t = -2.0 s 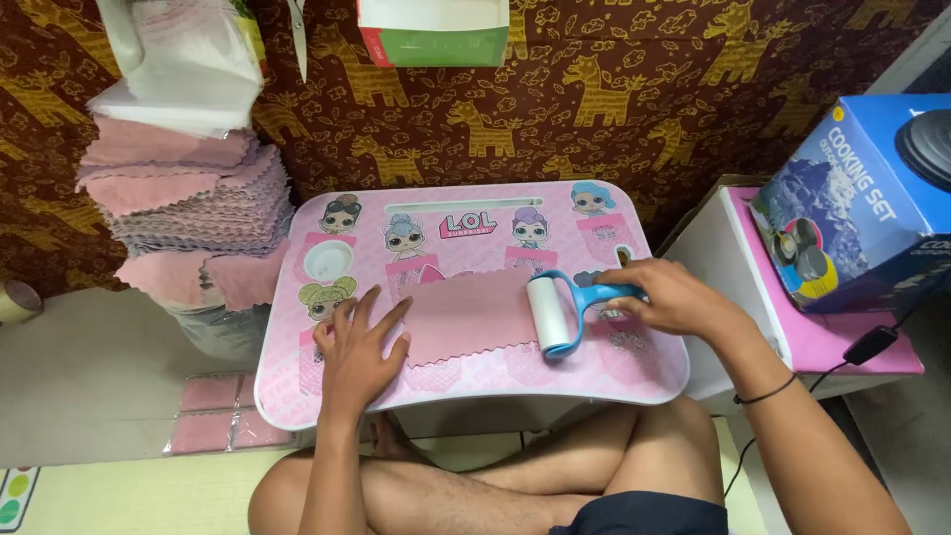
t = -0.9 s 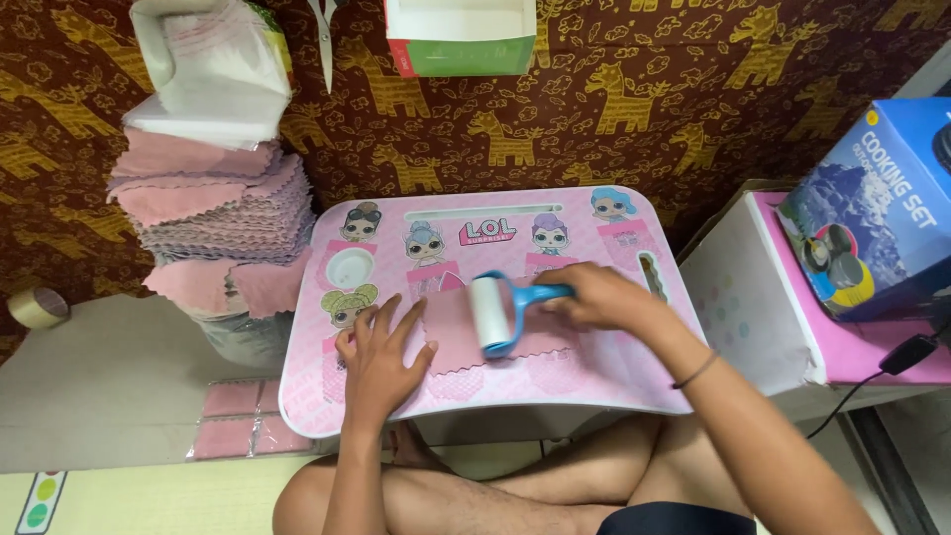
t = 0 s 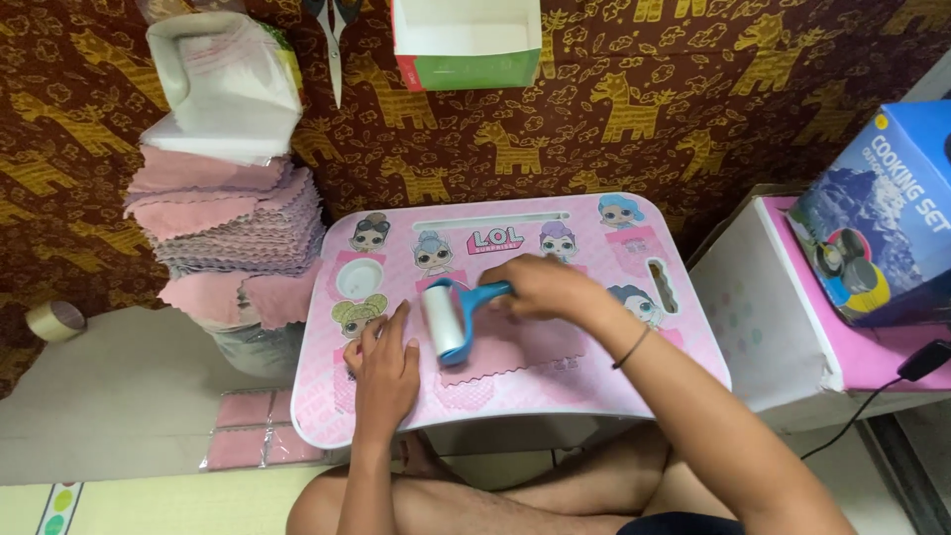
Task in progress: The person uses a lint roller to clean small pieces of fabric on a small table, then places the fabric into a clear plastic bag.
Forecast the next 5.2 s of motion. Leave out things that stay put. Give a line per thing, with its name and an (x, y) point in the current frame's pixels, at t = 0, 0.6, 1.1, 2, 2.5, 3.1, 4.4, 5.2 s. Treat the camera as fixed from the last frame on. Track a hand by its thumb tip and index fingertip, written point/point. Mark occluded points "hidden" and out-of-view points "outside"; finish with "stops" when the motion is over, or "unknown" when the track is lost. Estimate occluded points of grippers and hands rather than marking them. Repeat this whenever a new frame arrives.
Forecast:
blue-handled lint roller: (452, 318) (563, 297) (599, 309) (551, 296) (564, 359) (491, 294) (443, 311) (547, 323)
pink and grey zigzag-edged cloth: (505, 336) (505, 332) (500, 335) (503, 339) (500, 336) (488, 334) (509, 328) (485, 338)
left hand: (412, 343)/(409, 304) (438, 360)/(438, 319) (440, 367)/(436, 325) (446, 370)/(437, 329) (447, 370)/(431, 329) (448, 371)/(430, 329) (395, 335)/(400, 310) (423, 349)/(420, 321)
right hand: (493, 310)/(484, 295) (616, 293)/(605, 275) (631, 317)/(637, 292) (576, 340)/(567, 310) (593, 396)/(592, 356) (515, 340)/(504, 304) (475, 358)/(460, 318) (607, 347)/(607, 316)

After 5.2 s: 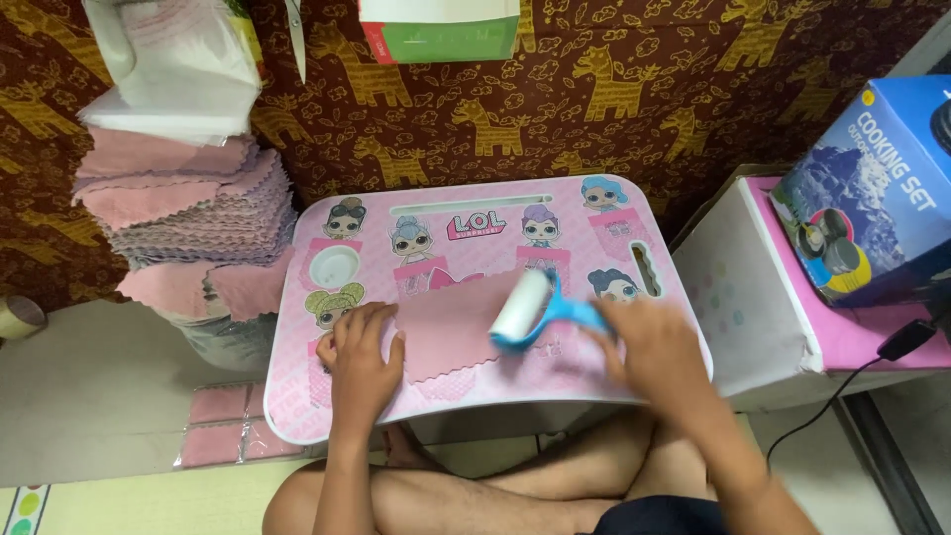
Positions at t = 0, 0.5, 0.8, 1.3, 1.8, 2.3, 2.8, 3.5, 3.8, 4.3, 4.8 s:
blue-handled lint roller: (530, 309) (558, 231) (556, 230) (553, 229) (553, 229) (553, 229) (558, 234) (455, 312) (524, 288) (547, 276) (420, 316)
pink and grey zigzag-edged cloth: (468, 325) (471, 318) (471, 318) (470, 324) (461, 290) (485, 310) (488, 325) (492, 331) (484, 333) (487, 330) (480, 335)
left hand: (404, 338)/(400, 309) (393, 332)/(388, 308) (387, 332)/(390, 307) (385, 337)/(389, 309) (374, 325)/(383, 306) (401, 336)/(393, 300) (428, 351)/(411, 340) (416, 340)/(408, 308) (416, 342)/(407, 309) (413, 339)/(403, 307) (394, 329)/(392, 294)
right hand: (592, 333)/(592, 302) (610, 222)/(602, 208) (612, 227)/(594, 202) (468, 284)/(458, 276) (475, 269)/(467, 260) (537, 341)/(525, 328) (588, 220)/(596, 219) (482, 288)/(486, 295) (551, 269)/(552, 267) (577, 254)/(582, 255) (449, 292)/(448, 293)

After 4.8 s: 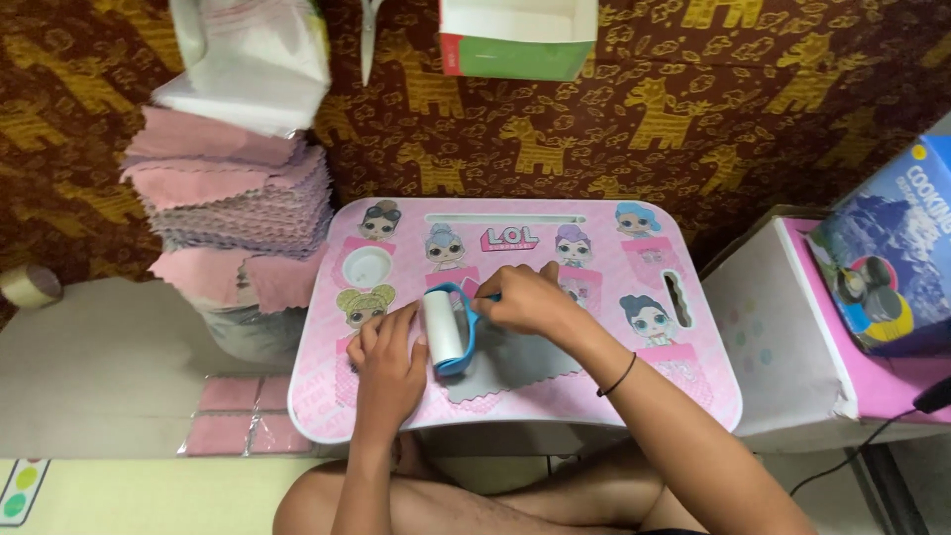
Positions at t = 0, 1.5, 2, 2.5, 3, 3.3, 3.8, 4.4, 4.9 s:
blue-handled lint roller: (450, 327) (514, 371) (520, 371) (623, 335) (584, 362) (562, 297) (598, 389) (516, 308) (547, 401)
pink and grey zigzag-edged cloth: (508, 352) (511, 329) (489, 347) (518, 353) (516, 353) (515, 352) (521, 354) (498, 355) (516, 355)
left hand: (423, 338)/(424, 303) (422, 346)/(440, 314) (440, 350)/(444, 327) (452, 358)/(444, 329) (455, 364)/(439, 330) stops
right hand: (480, 307)/(478, 307) (543, 350)/(543, 348) (557, 352)/(553, 352) (674, 355)/(653, 314) (614, 415)/(605, 366) (577, 352)/(577, 304) (622, 443)/(615, 396) (534, 363)/(527, 321) (572, 466)/(572, 412)

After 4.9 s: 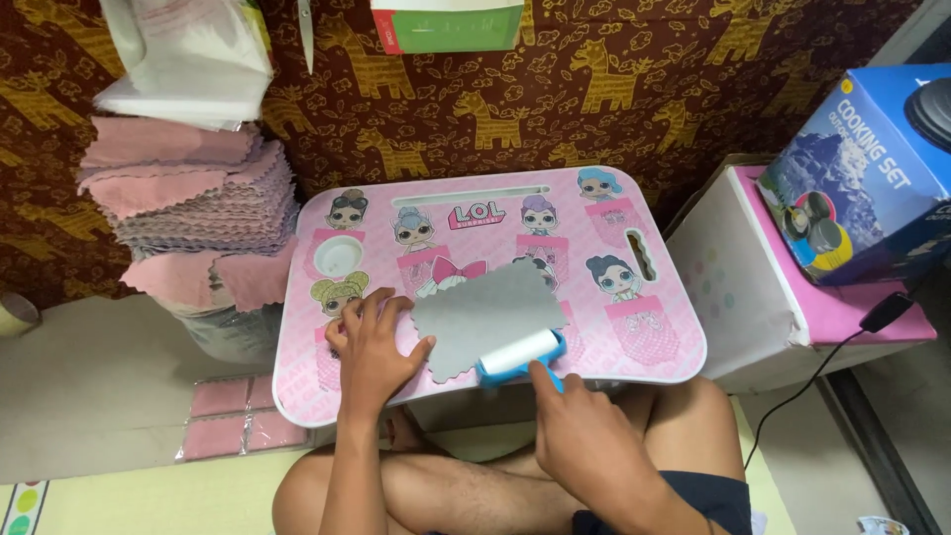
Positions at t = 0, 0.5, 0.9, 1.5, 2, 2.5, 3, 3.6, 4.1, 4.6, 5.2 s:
blue-handled lint roller: (522, 357) (462, 353) (433, 294) (502, 340) (559, 236) (554, 229) stops
pink and grey zigzag-edged cloth: (487, 317) (486, 312) (486, 312) (468, 315) (465, 312) (465, 312) (464, 312) (455, 272) (463, 290) (465, 306) (462, 312)
left hand: (434, 342)/(409, 307) (382, 314)/(394, 305) (376, 311)/(393, 299) (413, 325)/(401, 302) (397, 308)/(386, 305) (386, 305)/(387, 303) (380, 305)/(384, 299) (423, 279)/(418, 255) (420, 292)/(411, 272) (412, 305)/(416, 270) (406, 303)/(418, 291)
right hand: (550, 413)/(546, 364) (488, 409)/(482, 369) (463, 360)/(453, 307) (560, 384)/(543, 331) (608, 224)/(595, 208) (495, 259)/(485, 257) (461, 296)/(451, 282) (477, 251)/(474, 231) (485, 273)/(475, 256) (499, 281)/(481, 284) (504, 290)/(490, 302)

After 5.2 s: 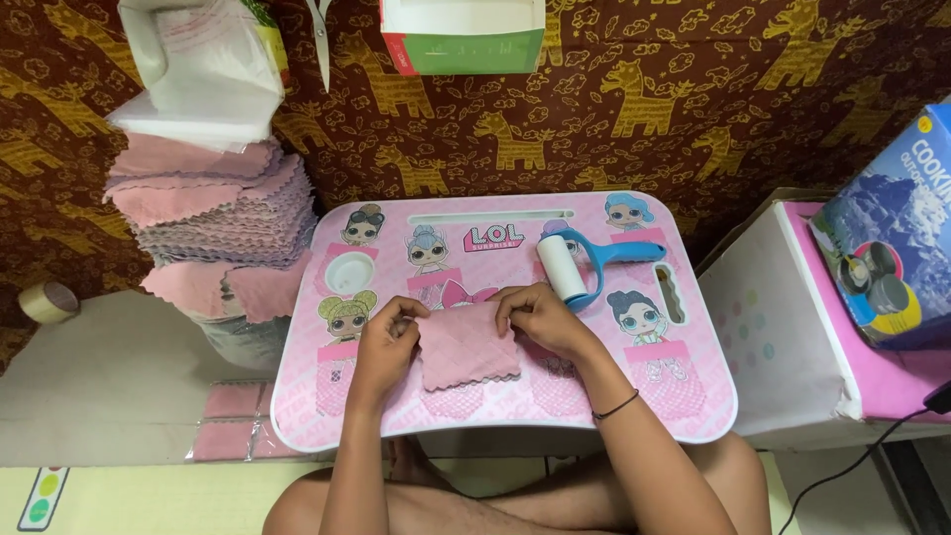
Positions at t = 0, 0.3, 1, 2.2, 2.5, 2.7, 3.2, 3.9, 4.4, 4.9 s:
blue-handled lint roller: (571, 267) (571, 267) (571, 267) (464, 338) (492, 330) (530, 325) (519, 328) (463, 343) (554, 333) (454, 364)
pink and grey zigzag-edged cloth: (468, 345) (469, 348) (470, 358) (496, 360) (464, 360) (479, 353) (475, 355) (490, 357) (484, 353) (486, 367)
left hand: (413, 329)/(426, 317) (413, 329)/(426, 316) (419, 330)/(432, 318) (441, 335)/(440, 327) (444, 337)/(444, 330) (442, 336)/(444, 328) (419, 326)/(436, 314) (429, 329)/(435, 298) (439, 338)/(449, 329) (416, 326)/(434, 315)
right hand: (515, 323)/(499, 336) (516, 327)/(500, 343) (557, 330)/(524, 333) (490, 317)/(519, 328) (518, 311)/(536, 320) (562, 309)/(579, 326) (544, 304)/(564, 311) (490, 323)/(508, 336) (589, 316)/(604, 335) (487, 344)/(503, 353)

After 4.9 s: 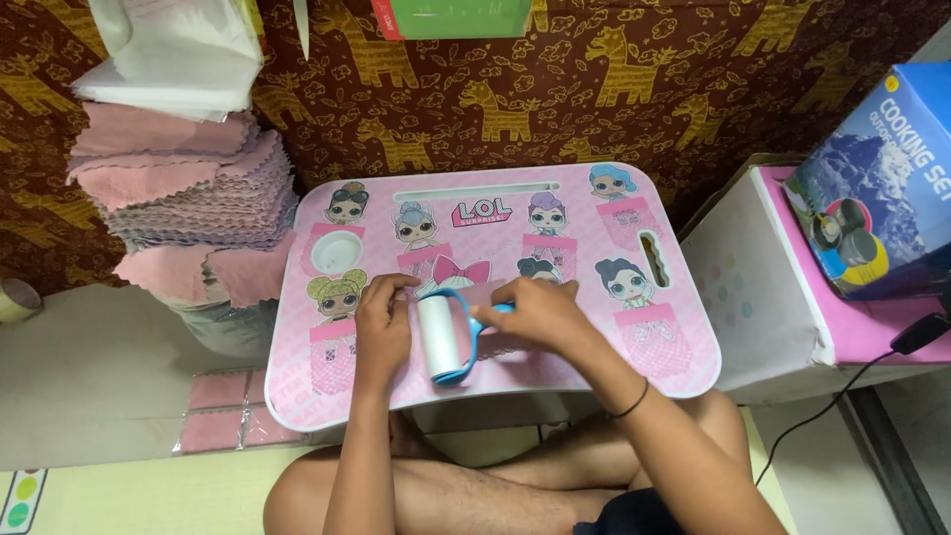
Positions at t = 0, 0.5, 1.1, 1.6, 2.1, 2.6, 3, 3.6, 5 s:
blue-handled lint roller: (446, 334) (529, 319) (525, 319) (460, 282) (522, 311) (482, 341) (443, 307) (523, 337) (508, 304)
pink and grey zigzag-edged cloth: (478, 334) (470, 326) (473, 318) (472, 327) (470, 317) (466, 311) (466, 311) (473, 318) (462, 315)
left hand: (404, 299)/(422, 287) (426, 308)/(435, 302) (427, 312)/(432, 300) (434, 318)/(430, 286) (432, 317)/(435, 291) (396, 301)/(413, 285) (395, 296)/(408, 281) (432, 324)/(436, 302) (415, 311)/(412, 286)
right hand: (477, 313)/(492, 322) (559, 300)/(574, 312) (567, 331)/(558, 307) (510, 299)/(490, 275) (577, 341)/(562, 319) (522, 358)/(517, 331) (483, 353)/(478, 309) (573, 360)/(567, 331) (564, 294)/(555, 270)

